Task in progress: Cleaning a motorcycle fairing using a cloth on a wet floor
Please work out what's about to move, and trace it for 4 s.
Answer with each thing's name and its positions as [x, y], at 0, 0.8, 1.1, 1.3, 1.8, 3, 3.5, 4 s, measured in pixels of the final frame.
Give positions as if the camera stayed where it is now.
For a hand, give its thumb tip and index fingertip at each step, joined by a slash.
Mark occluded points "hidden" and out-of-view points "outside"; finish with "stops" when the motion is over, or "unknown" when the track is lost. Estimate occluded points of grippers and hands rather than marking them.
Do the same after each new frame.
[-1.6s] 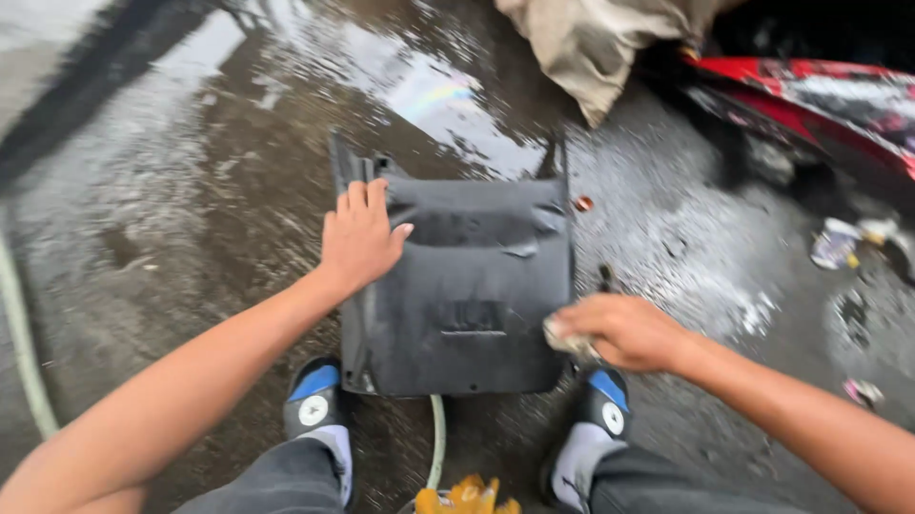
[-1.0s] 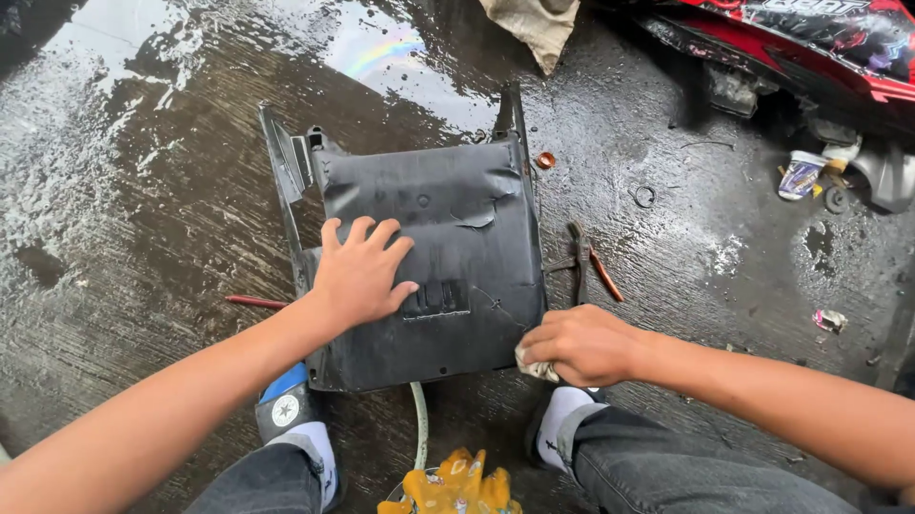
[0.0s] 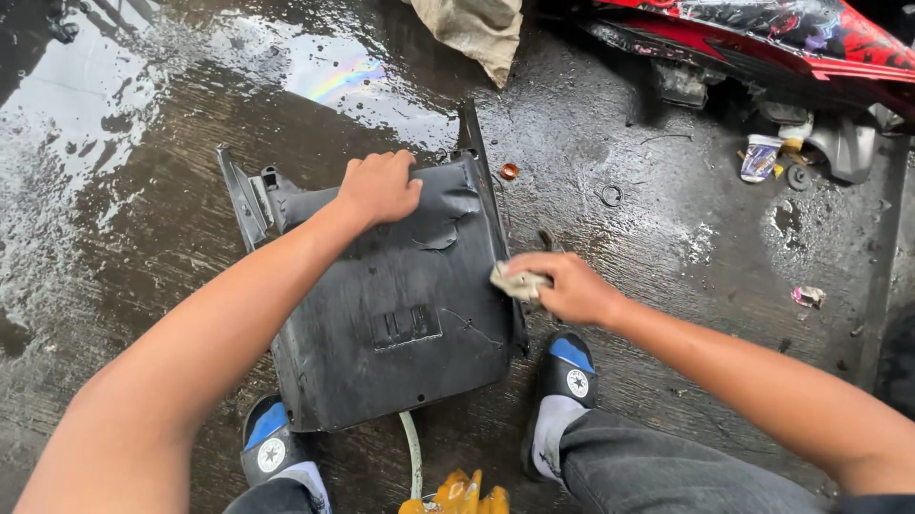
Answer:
black plastic motorcycle fairing: [393, 286] [378, 288] [370, 299] [306, 201] [247, 112] [339, 152] [325, 166] [407, 145]
beige cleaning cloth: [518, 281] [553, 249] [542, 193] [642, 136] [862, 103] [298, 321] [342, 289] [274, 338]
left hand: [416, 185]/[406, 167] [366, 189]/[329, 200] [340, 191]/[291, 206] [161, 78]/[126, 136] [104, 87]/[31, 41] [410, 299]/[397, 298] [263, 263]/[271, 248] [310, 244]/[304, 229]
right hand: [529, 291]/[504, 277] [567, 244]/[547, 203] [545, 188]/[531, 137] [676, 151]/[666, 59] [904, 130]/[878, 2] [327, 318]/[247, 303] [360, 281]/[280, 269] [306, 342]/[202, 360]

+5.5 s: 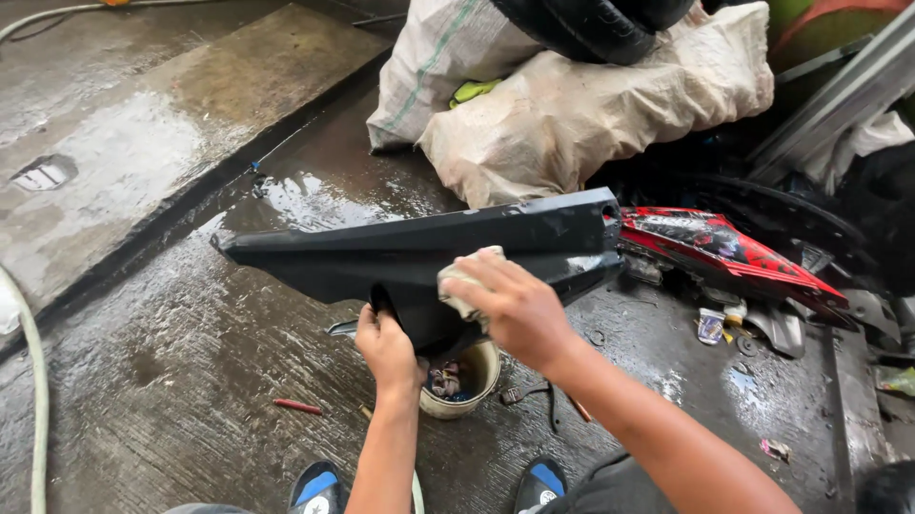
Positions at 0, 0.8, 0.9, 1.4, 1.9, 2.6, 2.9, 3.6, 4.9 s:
black plastic motorcycle fairing: [436, 268] [436, 277] [436, 273] [446, 267] [455, 271] [458, 269] [473, 278] [475, 280] [486, 296]
beige cleaning cloth: [465, 283] [596, 268] [615, 263] [612, 223] [514, 251] [621, 215] [578, 228] [477, 244] [306, 183]
left hand: [381, 306]/[391, 302] [374, 305]/[385, 299] [376, 303]/[388, 298] [389, 303]/[402, 300] [406, 307]/[420, 298] [407, 306]/[421, 295] [422, 312]/[428, 287] [438, 313]/[443, 291] [440, 309]/[445, 296]
right hand: [476, 289]/[445, 282] [611, 271]/[587, 254] [633, 271]/[610, 247] [624, 243]/[625, 196] [528, 271]/[512, 218] [631, 236]/[622, 197] [594, 252]/[581, 205] [490, 276]/[471, 220] [280, 185]/[280, 162]

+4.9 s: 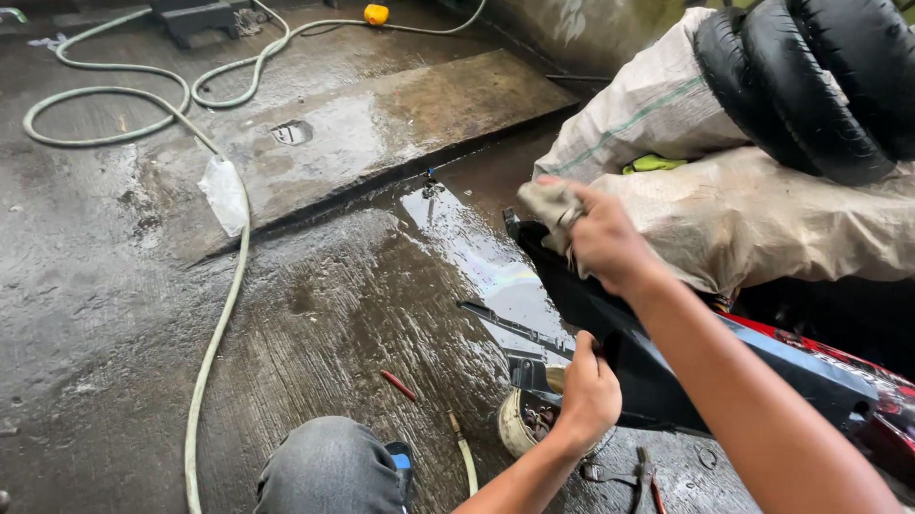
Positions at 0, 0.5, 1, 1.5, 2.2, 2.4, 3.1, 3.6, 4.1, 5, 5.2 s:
black plastic motorcycle fairing: [650, 364] [645, 373] [653, 371] [637, 387] [646, 378] [628, 377] [636, 374] [644, 362] [644, 353] [668, 356] [657, 355]
beige cleaning cloth: [550, 210] [566, 284] [547, 232] [561, 289] [583, 277] [635, 322] [649, 329] [733, 392] [802, 429] [728, 344] [680, 315]
left hand: [598, 359]/[605, 348] [588, 357]/[597, 347] [595, 357]/[606, 350] [597, 361]/[606, 351] [590, 367]/[605, 359] [576, 360]/[588, 348] [584, 358]/[599, 355] [584, 352]/[594, 345] [588, 344]/[603, 344] [606, 353]/[624, 348] [604, 357]/[620, 349]
right hand: [537, 206]/[532, 188] [573, 298]/[532, 280] [567, 236]/[526, 219] [567, 312]/[542, 307] [624, 283]/[560, 276] [658, 332]/[598, 325] [696, 341]/[624, 322] [777, 425]/[705, 406] [840, 472]/[778, 442] [752, 378]/[717, 315] [704, 346]/[668, 286]

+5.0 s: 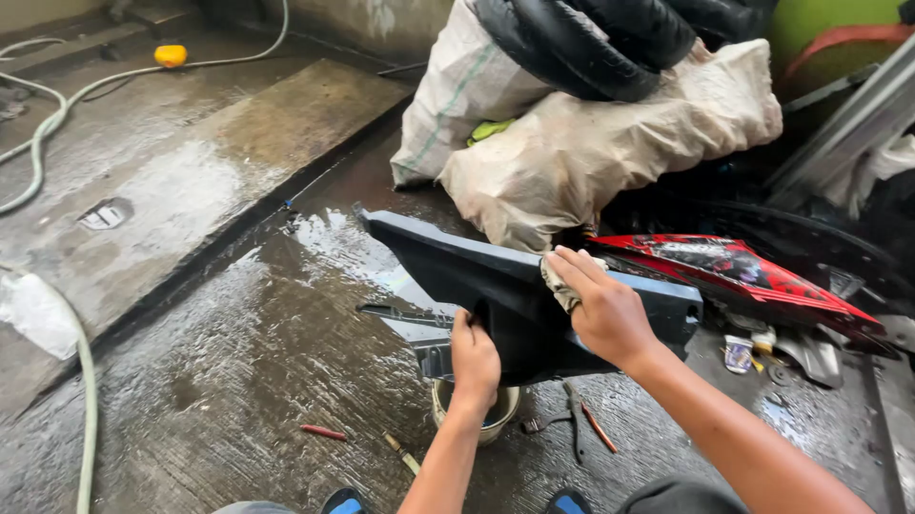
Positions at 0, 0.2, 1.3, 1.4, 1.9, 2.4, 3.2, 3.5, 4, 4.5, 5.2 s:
black plastic motorcycle fairing: [526, 307] [518, 310] [504, 300] [504, 309] [504, 306] [514, 303] [543, 299] [552, 279] [534, 277] [533, 342] [524, 392]
beige cleaning cloth: [563, 280] [517, 270] [407, 202] [450, 254] [632, 285] [729, 296] [590, 284] [655, 250] [656, 318] [667, 309] [640, 322]
left hand: [474, 326]/[488, 314] [476, 329]/[486, 316] [456, 325]/[464, 307] [454, 325]/[458, 305] [451, 312]/[463, 311] [454, 305]/[468, 297] [486, 373]/[483, 362] [477, 318]/[478, 312] [462, 241]/[470, 253] [461, 287]/[461, 299] [477, 358]/[451, 343]
right hand: [589, 302]/[547, 258] [544, 290]/[498, 247] [435, 217]/[384, 188] [480, 259]/[429, 241] [645, 306]/[615, 274] [719, 302]/[718, 266] [588, 276]/[585, 249] [664, 248]/[659, 216] [664, 304]/[651, 292] [680, 295]/[667, 284] [647, 301]/[642, 301]

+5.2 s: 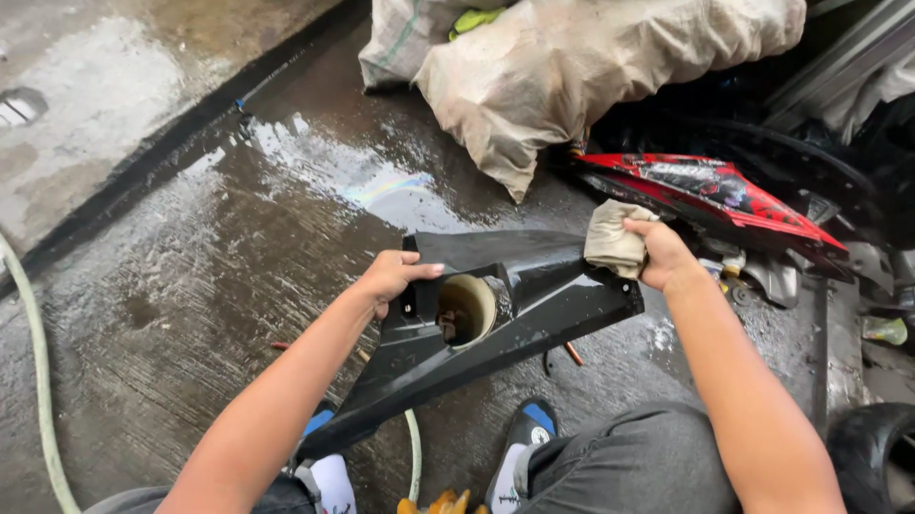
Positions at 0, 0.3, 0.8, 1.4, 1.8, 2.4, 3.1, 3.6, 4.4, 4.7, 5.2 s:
black plastic motorcycle fairing: [493, 307] [485, 315] [473, 319] [475, 318] [473, 307] [472, 303] [475, 301] [483, 287] stops
beige cleaning cloth: [616, 238] [625, 227] [548, 276] [561, 288] [543, 272] [602, 257] [525, 328] [537, 287] [446, 400] [426, 431] [454, 360]
left hand: [446, 273]/[419, 257] [447, 278]/[421, 265] [453, 269]/[423, 262] [449, 268]/[423, 261] [447, 265]/[418, 259] [442, 263]/[410, 258] [452, 262]/[420, 259] [449, 251]/[426, 255] [431, 246]/[429, 259] [432, 249]/[429, 260] [441, 247]/[420, 257]
right hand: [627, 216]/[621, 217] [625, 237]/[625, 214] [575, 290]/[544, 261] [597, 287]/[554, 281] [568, 287]/[544, 259] [617, 272]/[602, 243] [558, 326]/[510, 304] [564, 298]/[528, 270] [469, 432]/[428, 394] [438, 460]/[404, 429] [474, 346]/[447, 352]

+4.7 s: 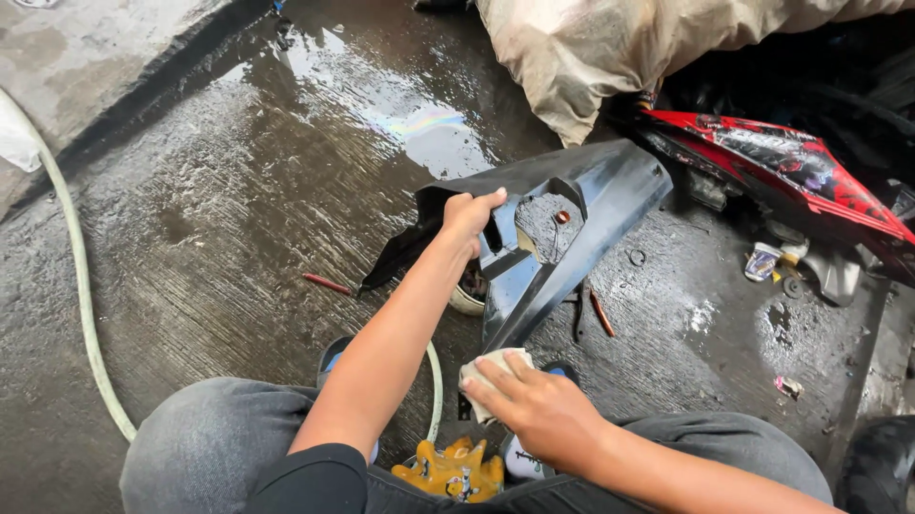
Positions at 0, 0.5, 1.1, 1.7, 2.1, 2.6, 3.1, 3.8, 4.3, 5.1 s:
beige cleaning cloth: [490, 380] [517, 313] [483, 328] [506, 235] [506, 243] [500, 263] [532, 264] [480, 384] [519, 323] [501, 368]
left hand: [499, 194]/[493, 206] [506, 194]/[477, 201] [507, 190]/[474, 198] [450, 179]/[461, 198] [450, 178]/[474, 193] [492, 189]/[478, 199] [512, 203]/[485, 203] [504, 201]/[497, 211] [490, 185]/[490, 195] [483, 192]/[483, 201]
right hand: [500, 409]/[470, 375] [541, 301]/[510, 304] [507, 328]/[460, 322] [540, 249]/[493, 225] [539, 244]/[495, 242] [537, 259]/[495, 265] [556, 261]/[530, 260] [541, 399]/[469, 386] [554, 340]/[511, 300] [515, 398]/[480, 380]

